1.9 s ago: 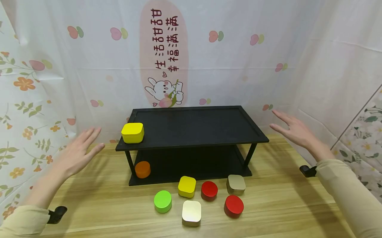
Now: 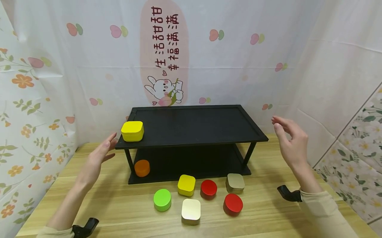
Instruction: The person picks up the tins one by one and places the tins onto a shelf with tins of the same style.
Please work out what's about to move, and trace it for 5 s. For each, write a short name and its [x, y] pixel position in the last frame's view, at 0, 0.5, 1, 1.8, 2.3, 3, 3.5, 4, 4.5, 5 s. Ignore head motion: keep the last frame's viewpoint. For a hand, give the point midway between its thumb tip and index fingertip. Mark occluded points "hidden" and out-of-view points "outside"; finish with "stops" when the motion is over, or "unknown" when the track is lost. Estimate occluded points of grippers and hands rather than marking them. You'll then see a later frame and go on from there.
left hand: [114, 138] [118, 138] stops
right hand: [278, 121] [272, 128] [257, 144] [243, 160] [240, 166] [235, 173] [233, 177] [233, 179] [234, 180] [235, 182]

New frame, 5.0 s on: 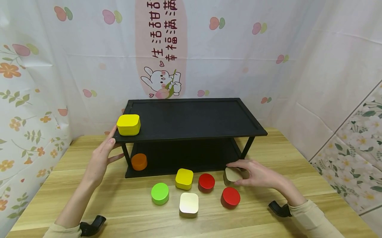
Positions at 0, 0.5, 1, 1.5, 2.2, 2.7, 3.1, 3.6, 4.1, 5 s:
gold square tin: [233, 177] [233, 176] [233, 176] [233, 174] [235, 170] [235, 167] [234, 164] [231, 160] [228, 153] [209, 138]
right hand: [232, 176] [233, 178] [233, 177] [234, 175] [235, 170] [236, 168] [235, 165] [232, 161] [229, 155] [209, 139]

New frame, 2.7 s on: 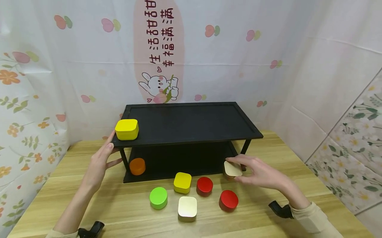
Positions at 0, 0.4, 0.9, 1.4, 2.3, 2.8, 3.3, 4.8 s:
gold square tin: [232, 170] [232, 167] [228, 163] [225, 156] [206, 141] [195, 135] [185, 132] [167, 126]
right hand: [233, 170] [232, 168] [229, 164] [226, 158] [206, 143] [194, 137] [185, 132] [165, 126]

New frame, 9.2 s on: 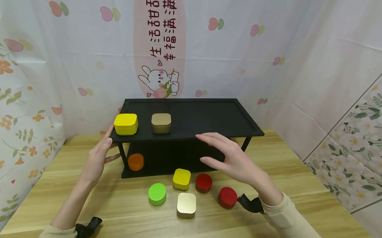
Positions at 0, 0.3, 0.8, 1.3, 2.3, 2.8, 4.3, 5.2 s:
right hand: [201, 151] [200, 156] [195, 167] [192, 175] [184, 191] [184, 198] [184, 208] [185, 206]

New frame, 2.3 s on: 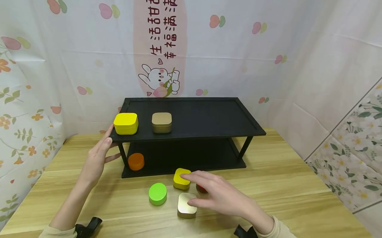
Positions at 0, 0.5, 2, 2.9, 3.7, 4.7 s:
gold square tin: [187, 206] [187, 206] [187, 206] [187, 206] [187, 203] [196, 186]
right hand: [185, 192] [184, 198] [185, 208] [186, 206] [185, 203] [195, 189]

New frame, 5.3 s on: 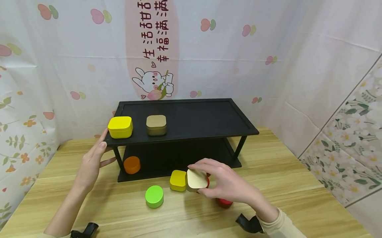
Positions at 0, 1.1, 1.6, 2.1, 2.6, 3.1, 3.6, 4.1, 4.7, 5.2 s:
gold square tin: [197, 179] [202, 159] [202, 144] [200, 133] [195, 126] [192, 123] stops
right hand: [195, 181] [202, 159] [201, 145] [200, 132] [195, 125] [192, 122] [190, 121] [189, 122] [189, 122] [192, 120]

